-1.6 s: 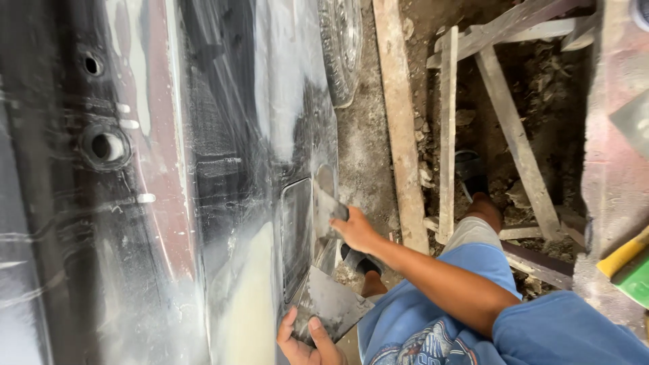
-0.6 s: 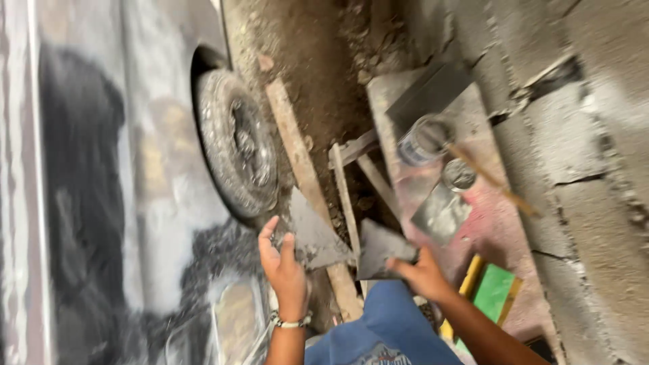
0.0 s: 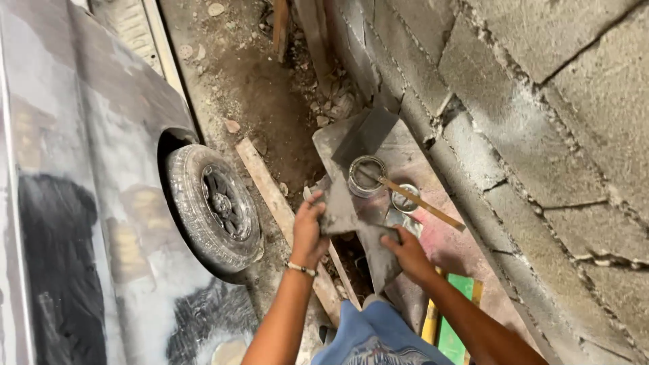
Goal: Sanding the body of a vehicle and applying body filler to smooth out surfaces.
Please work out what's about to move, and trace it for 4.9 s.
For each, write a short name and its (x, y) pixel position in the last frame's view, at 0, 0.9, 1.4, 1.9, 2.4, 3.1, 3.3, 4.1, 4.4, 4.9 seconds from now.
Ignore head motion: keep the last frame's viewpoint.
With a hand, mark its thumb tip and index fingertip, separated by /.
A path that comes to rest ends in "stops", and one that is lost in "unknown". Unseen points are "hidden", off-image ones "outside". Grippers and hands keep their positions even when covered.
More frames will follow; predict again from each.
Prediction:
metal putty scraper with black grip: (338, 208) (346, 181) (345, 178) (345, 207) (334, 226) (328, 236) (327, 238) (307, 234) (278, 236) (249, 310)
metal putty scraper with black grip: (380, 253) (382, 225) (377, 204) (374, 188) (379, 148) (391, 157) (399, 162) (379, 161) (296, 252) (279, 317)
left hand: (323, 206)/(322, 193) (330, 174)/(329, 163) (331, 169)/(334, 156) (331, 198)/(331, 188) (319, 218)/(319, 207) (314, 228)/(313, 218) (312, 231)/(311, 220) (292, 235)/(278, 228) (274, 247)/(267, 235) (236, 325)/(246, 296)
right hand: (382, 238)/(382, 234) (384, 220)/(367, 205) (369, 209)/(356, 190) (379, 174)/(382, 174) (375, 141)/(374, 140) (383, 156)/(389, 154) (391, 157)/(395, 155) (376, 153)/(380, 152) (298, 258)/(291, 248) (271, 355)/(244, 348)

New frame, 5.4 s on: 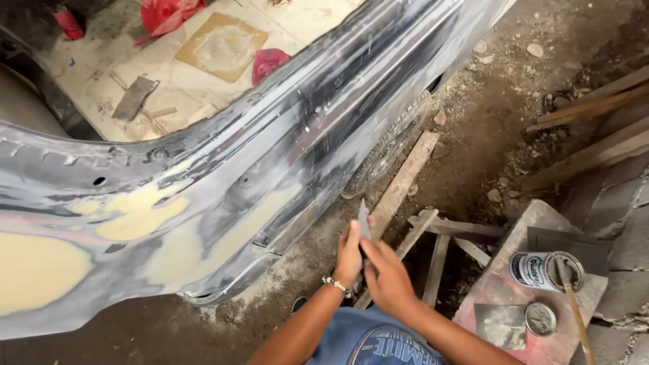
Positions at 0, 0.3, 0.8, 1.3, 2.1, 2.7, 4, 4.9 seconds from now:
metal putty scraper with black grip: (363, 220) (354, 224) (355, 228) (345, 227) (328, 241) (330, 239) (324, 247) (335, 260)
metal putty scraper with black grip: (396, 255) (359, 262) (372, 255) (383, 248) (331, 291) hidden hidden (351, 254)
left hand: (354, 222)/(369, 219) (350, 231)/(361, 230) (349, 233)/(361, 232) (328, 224)/(321, 213) (292, 239)/(339, 223) (315, 254)/(337, 220) (313, 253)/(327, 219) (338, 270)/(341, 225)
right hand: (374, 256)/(369, 230) (358, 264)/(355, 237) (365, 265)/(361, 239) (399, 239)/(395, 232) (334, 290)/(317, 266) (341, 284)/(326, 255) (337, 262)/(326, 232) (361, 277)/(345, 250)

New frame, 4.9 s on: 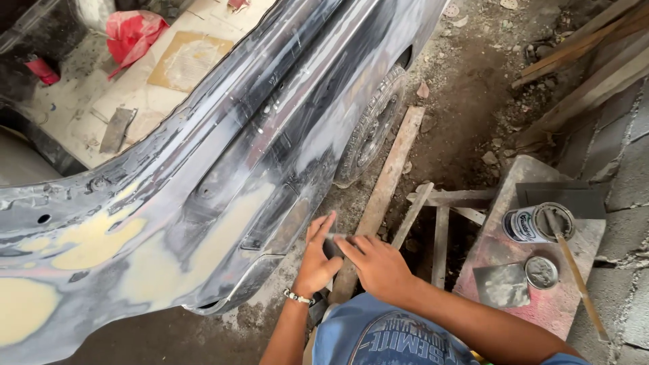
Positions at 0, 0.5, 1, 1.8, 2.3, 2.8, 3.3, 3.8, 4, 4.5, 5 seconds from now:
metal putty scraper with black grip: (331, 248) (325, 239) (336, 244) (321, 236) (321, 236) (318, 231) (318, 236) (323, 248) (312, 267) (356, 273) (350, 265)
metal putty scraper with black grip: (343, 239) (358, 232) (372, 220) hidden hidden hidden hidden hidden (347, 222) (348, 222) (356, 242)
left hand: (334, 258)/(333, 214) (336, 252)/(316, 206) (342, 256)/(325, 204) (306, 232)/(322, 195) (306, 235)/(325, 198) (303, 236)/(322, 197) (304, 241)/(319, 203) (316, 246)/(325, 216) (297, 256)/(312, 222) (355, 240)/(366, 241) (347, 230)/(356, 241)
right hand: (356, 261)/(337, 236) (362, 260)/(343, 231) (365, 248)/(353, 221) (347, 255)/(334, 226) (345, 260)/(329, 231) (336, 265)/(321, 236) (337, 262)/(323, 235) (342, 243)/(331, 215) (354, 223)/(350, 213) (341, 200)/(352, 195) (351, 227)/(356, 216)

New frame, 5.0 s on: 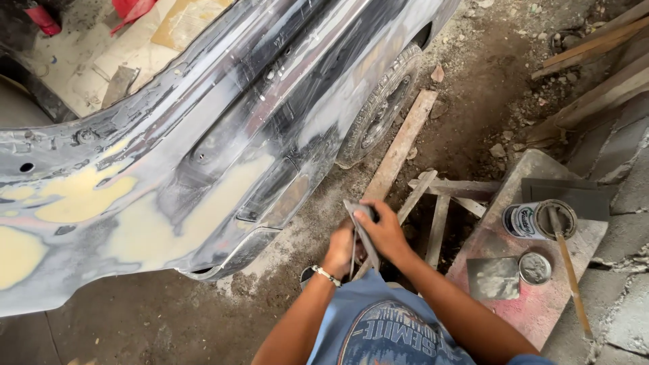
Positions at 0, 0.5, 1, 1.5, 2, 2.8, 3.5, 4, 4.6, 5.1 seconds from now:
metal putty scraper with black grip: (354, 251) (346, 234) (338, 224) (331, 206) (272, 227) (220, 267) (223, 203) (233, 202) (229, 212) (264, 216)
metal putty scraper with black grip: (362, 229) (374, 257) (375, 225) (391, 214) (329, 215) (262, 242) (262, 181) (272, 182) (267, 194) (298, 196)
left hand: (353, 216)/(362, 228) (345, 210)/(356, 218) (314, 209)/(323, 211) (312, 216)/(304, 221) (266, 227)/(269, 228) outside outside outside (179, 222)/(146, 191) (165, 213)/(82, 181)
right hand: (358, 213)/(364, 203) (364, 229)/(363, 221) (384, 212)/(384, 203) (389, 208)/(388, 208) (342, 195)/(339, 193) (249, 224)/(254, 208) (273, 171)/(274, 154) (280, 170)/(283, 156) (272, 181)/(272, 170) (307, 184)/(308, 178)

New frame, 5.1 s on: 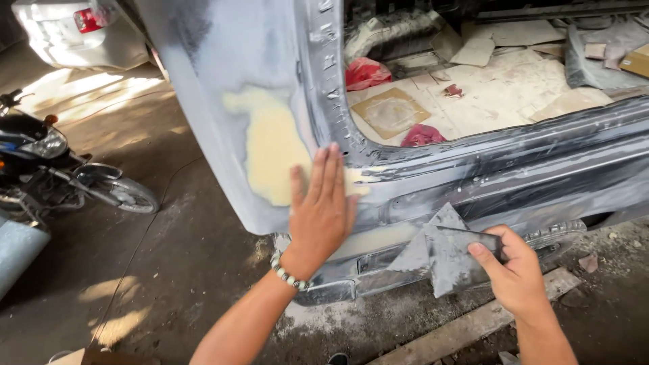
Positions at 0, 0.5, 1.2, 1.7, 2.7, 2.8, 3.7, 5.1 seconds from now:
metal putty scraper with black grip: (416, 251) (445, 256) (467, 259) (461, 291) (467, 298) (463, 299) (395, 265) (426, 272)
metal putty scraper with black grip: (457, 251) (487, 259) (508, 266) (502, 277) (505, 301) (501, 303) (466, 286) (426, 305)
left hand: (373, 207)/(352, 159) (366, 227)/(356, 186) (234, 199)/(172, 200) (399, 253)/(419, 237) (302, 273)/(320, 262) (284, 299)/(287, 294) (393, 270)/(396, 274) (436, 274)/(428, 263)
right hand: (474, 246)/(475, 242) (505, 260)/(512, 255) (533, 263)/(532, 255) (527, 266)/(523, 256) (526, 294)/(527, 292) (522, 296)/(522, 292) (481, 280)/(479, 277) (428, 310)/(430, 296)

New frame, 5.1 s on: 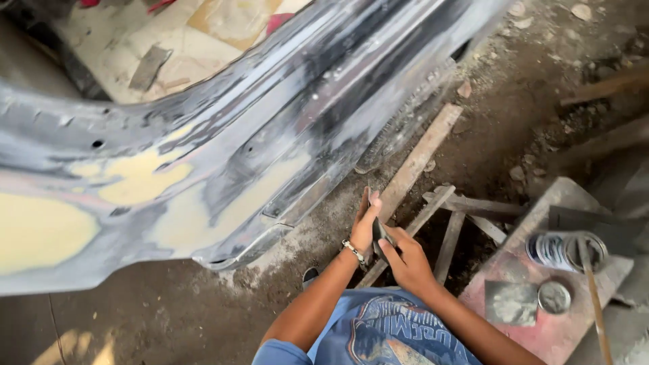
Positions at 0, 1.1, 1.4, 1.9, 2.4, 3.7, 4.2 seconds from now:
metal putty scraper with black grip: (368, 201) (538, 240) (567, 233) (566, 223) (557, 223) (566, 218) (550, 222)
metal putty scraper with black grip: (379, 237) (591, 311) (633, 326) outside (641, 327) outside outside
wooden stirring stick: (594, 302) outside outside outside outside outside outside
left hand: (376, 201)/(366, 188) (546, 224)/(554, 237) (571, 219)/(574, 230) (565, 211)/(565, 214) (554, 210)/(548, 212) (568, 200)/(559, 212) (560, 206)/(543, 208)
right hand: (383, 242)/(380, 227) (637, 307)/(626, 295) outside outside outside outside outside

